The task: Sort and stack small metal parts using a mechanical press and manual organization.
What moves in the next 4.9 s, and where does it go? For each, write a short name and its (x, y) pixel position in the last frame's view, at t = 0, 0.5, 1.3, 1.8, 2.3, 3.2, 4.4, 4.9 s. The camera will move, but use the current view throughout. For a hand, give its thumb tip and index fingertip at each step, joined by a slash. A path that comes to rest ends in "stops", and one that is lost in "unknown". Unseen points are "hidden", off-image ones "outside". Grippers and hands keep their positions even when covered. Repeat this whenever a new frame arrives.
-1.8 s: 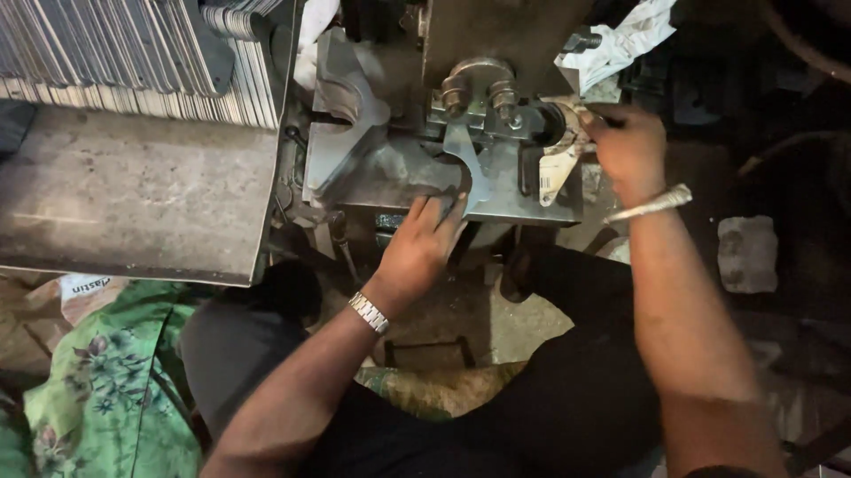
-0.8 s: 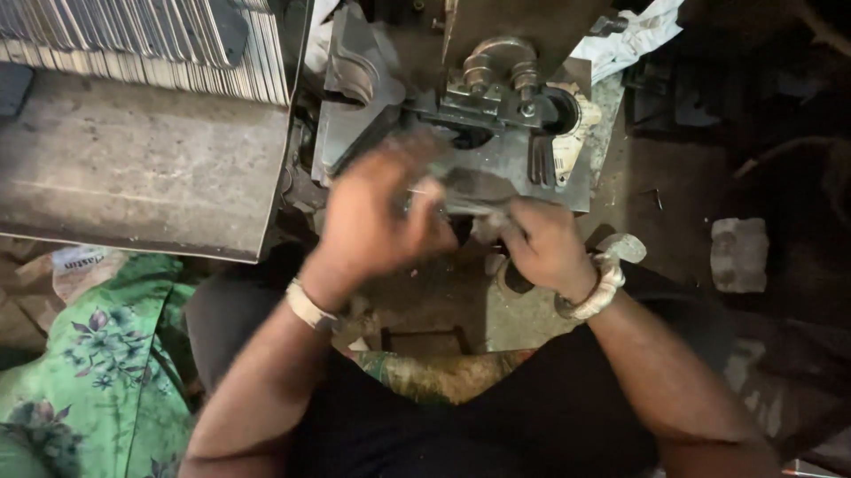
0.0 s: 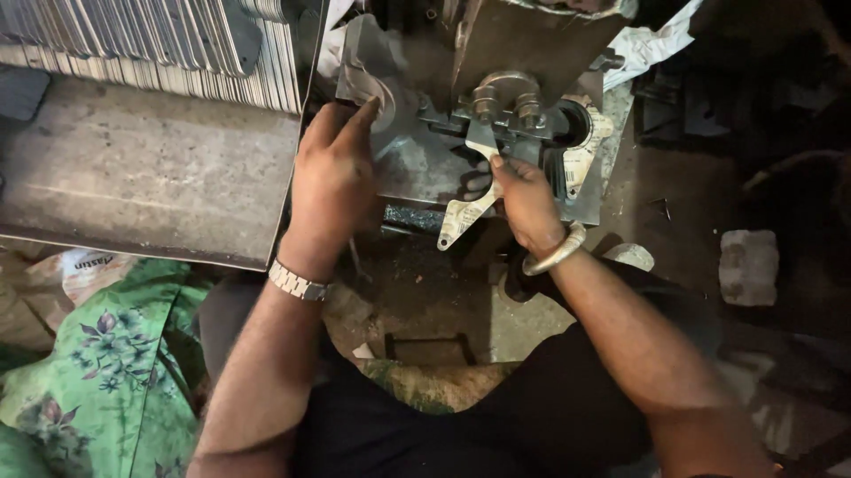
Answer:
curved metal plate with cream print: (488, 189) (537, 198) (594, 135) (594, 135) (594, 135) (594, 135) hidden hidden
curved metal plate with cream print: (392, 100) (479, 174) (492, 171) (473, 221) (488, 184) (587, 192) (590, 144) (590, 144)
curved grey metal plate: hidden hidden hidden hidden hidden (496, 165) (481, 242) (486, 190)
left hand: (363, 145)/(377, 101) (444, 199)/(437, 212) (464, 196)/(465, 193) (462, 206)/(453, 181) (375, 149)/(367, 112) (481, 222)/(485, 190) (475, 238)/(471, 188) (370, 153)/(373, 108)
right hand: (494, 158)/(479, 164) (535, 189)/(531, 190) (600, 110)/(614, 102) (499, 221)/(489, 209) (496, 156)/(483, 167) (599, 165)/(609, 160) (499, 247)/(497, 229) (494, 158)/(481, 171)

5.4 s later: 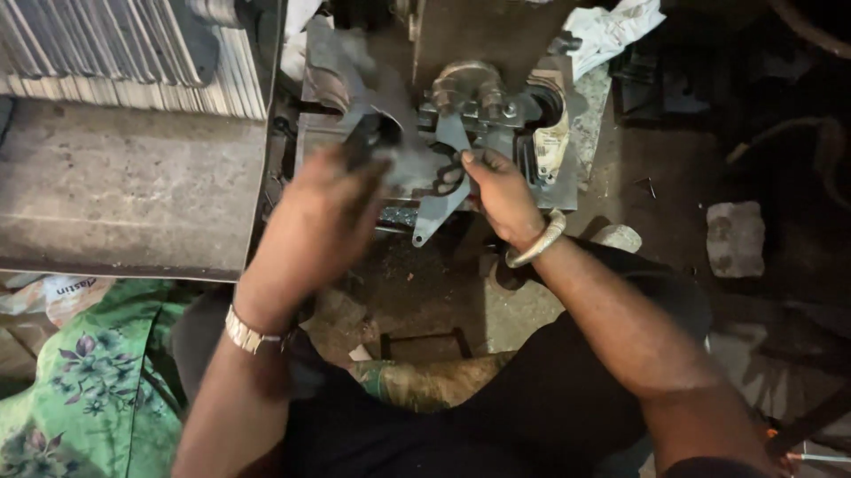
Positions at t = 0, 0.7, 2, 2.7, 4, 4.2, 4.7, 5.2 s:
curved grey metal plate: (460, 183) (554, 118) (570, 123) stops
curved grey metal plate: (406, 146) (459, 186) (327, 98) (323, 85) (466, 258) (445, 231) (452, 158) (338, 80)
left hand: (372, 190)/(378, 149) (431, 250)/(446, 208) (327, 138)/(315, 101) (325, 124)/(313, 102) (459, 262)/(459, 240) (417, 231)/(378, 163) (445, 230)/(438, 187) (333, 134)/(329, 104)
right hand: (466, 154)/(458, 160) (566, 95)/(577, 85) (451, 210)/(451, 197) (437, 223)/(436, 207) unknown

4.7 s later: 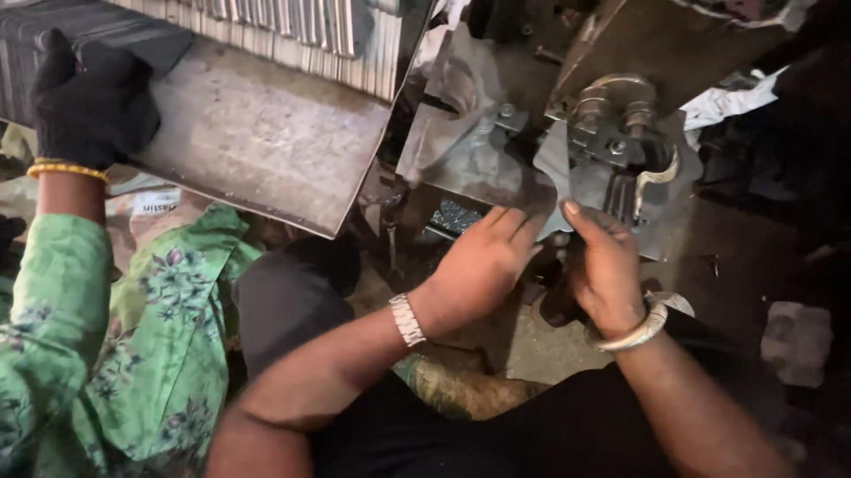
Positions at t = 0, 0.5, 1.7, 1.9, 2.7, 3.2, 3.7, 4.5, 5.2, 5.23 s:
curved grey metal plate: (558, 189) (475, 95) (565, 183) (564, 186) (556, 176) (559, 220) (556, 205) (690, 195) (681, 177) (681, 177)
left hand: (536, 253)/(542, 211) (455, 140)/(460, 114) (532, 239)/(563, 203) (529, 246)/(563, 208) (535, 247)/(549, 218) (478, 161)/(471, 124) (453, 146)/(460, 115) (550, 242)/(562, 211) (557, 248)/(570, 217) (557, 250)/(569, 219)
right hand: (572, 206)/(564, 206) (541, 240)/(534, 232) (597, 224)/(606, 213) (598, 220)/(604, 207) (554, 239)/(556, 197) (568, 212)/(555, 218) (569, 182)/(557, 188) (710, 187)/(713, 185) (622, 218)/(623, 195) (605, 226)/(604, 198)

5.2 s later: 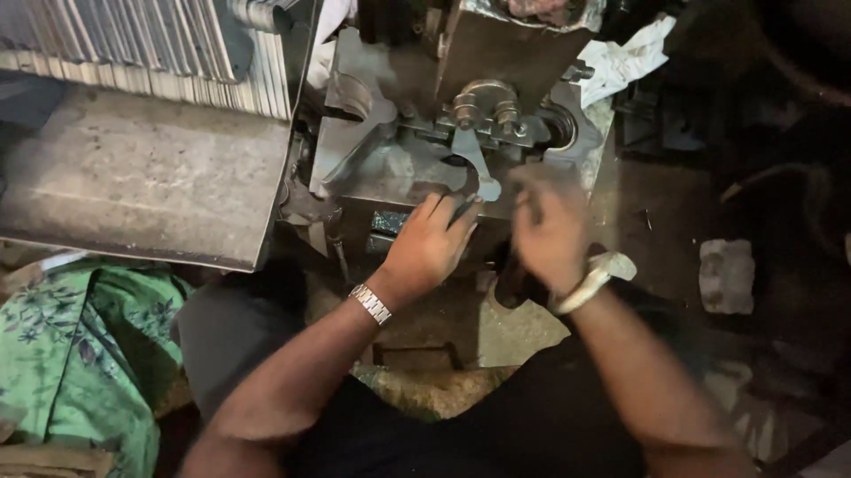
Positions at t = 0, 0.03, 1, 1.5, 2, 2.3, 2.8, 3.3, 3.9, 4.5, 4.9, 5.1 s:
curved grey metal plate: (481, 173) (479, 173) (463, 192) (471, 196) (586, 133) (576, 140) (576, 140) (576, 140) (576, 140) hidden hidden hidden
curved grey metal plate: hidden hidden hidden (417, 161) (476, 164) (476, 163) (471, 164) (474, 193) (466, 189) (589, 170) (568, 126) (570, 125)
curved grey metal plate: hidden hidden hidden hidden hidden hidden hidden hidden (378, 95) (478, 169) (470, 160) (477, 165)
left hand: (470, 231)/(475, 198) (470, 233)/(475, 201) (345, 151)/(343, 116) (434, 231)/(443, 198) (453, 228)/(465, 189) (453, 231)/(467, 189) (460, 234)/(470, 201) (360, 151)/(356, 112) (363, 159)/(365, 128) (460, 224)/(467, 190) (448, 226)/(465, 185) (459, 223)/(465, 187)
right hand: (528, 189)/(523, 167) (513, 200)/(506, 173) (479, 161)/(468, 177) (487, 176)/(481, 174) (601, 122)/(605, 115) (589, 113)/(599, 105) (477, 216)/(468, 177) (486, 175)/(474, 184) (477, 162)/(465, 170) (602, 160)/(608, 162) (575, 103)/(586, 99) (565, 136)/(578, 121)

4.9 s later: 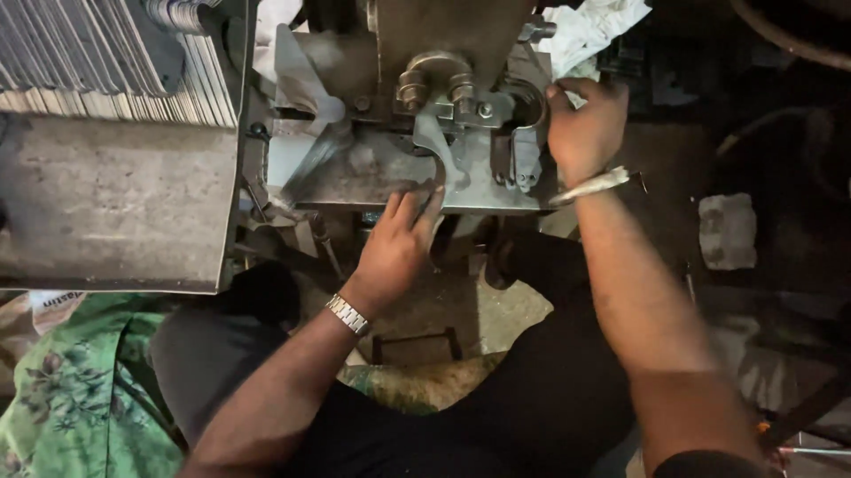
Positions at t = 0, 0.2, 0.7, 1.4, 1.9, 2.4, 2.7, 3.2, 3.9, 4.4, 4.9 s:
curved grey metal plate: (445, 159) (453, 164) (435, 230) (447, 177) (446, 198) (567, 121) (554, 128) (554, 128) (554, 128) (554, 128) hidden
curved grey metal plate: hidden hidden hidden hidden (412, 168) (453, 175) (458, 173) (434, 172) (445, 178) (440, 179) (584, 144)
curved grey metal plate: hidden hidden hidden hidden hidden hidden hidden hidden hidden (367, 144) (460, 164)
left hand: (427, 232)/(440, 188) (437, 227)/(440, 190) (413, 231)/(410, 199) (315, 140)/(308, 113) (389, 233)/(397, 204) (420, 239)/(439, 194) (424, 239)/(442, 192) (428, 243)/(429, 214) (311, 152)/(302, 119) (346, 196)/(354, 163) (436, 226)/(448, 187)
right hand: (552, 89)/(563, 84) (541, 127)/(554, 109) (456, 233)/(439, 202) (453, 152)/(439, 162) (464, 176)/(459, 173) (584, 107)/(590, 103) (580, 102)/(592, 90) (450, 228)/(435, 195) (449, 149)/(440, 163) (457, 161)/(449, 164) (599, 137)/(602, 130)

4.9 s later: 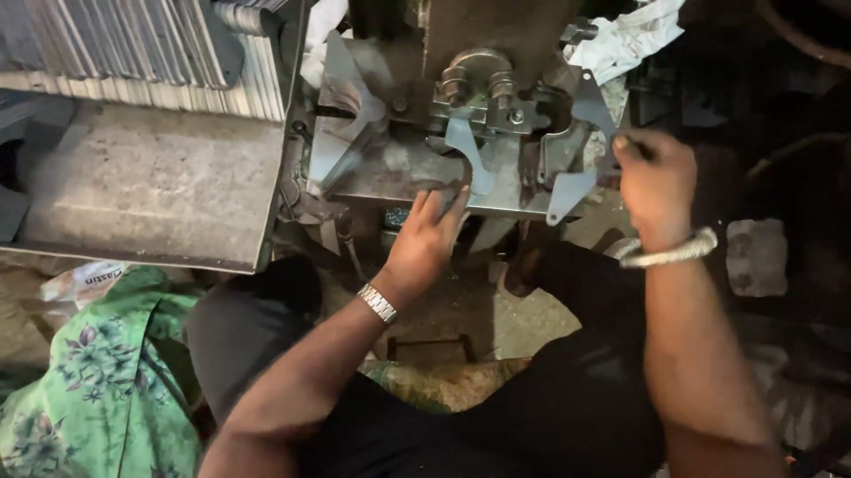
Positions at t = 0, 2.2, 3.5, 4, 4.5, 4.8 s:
curved grey metal plate: (475, 166) (525, 192) (557, 130) stops
curved grey metal plate: hidden hidden (446, 170) (421, 173) (451, 190) (449, 189)
left hand: (451, 228)/(462, 189) (436, 156)/(438, 142) (422, 237)/(435, 192) (420, 248)/(427, 205) (322, 173)/(306, 133) (322, 164)/(318, 128)
right hand: (613, 139)/(616, 132) (533, 178)/(538, 173) (559, 99)/(571, 94) (449, 228)/(434, 199) (458, 163)/(452, 174) (457, 159)/(451, 170)

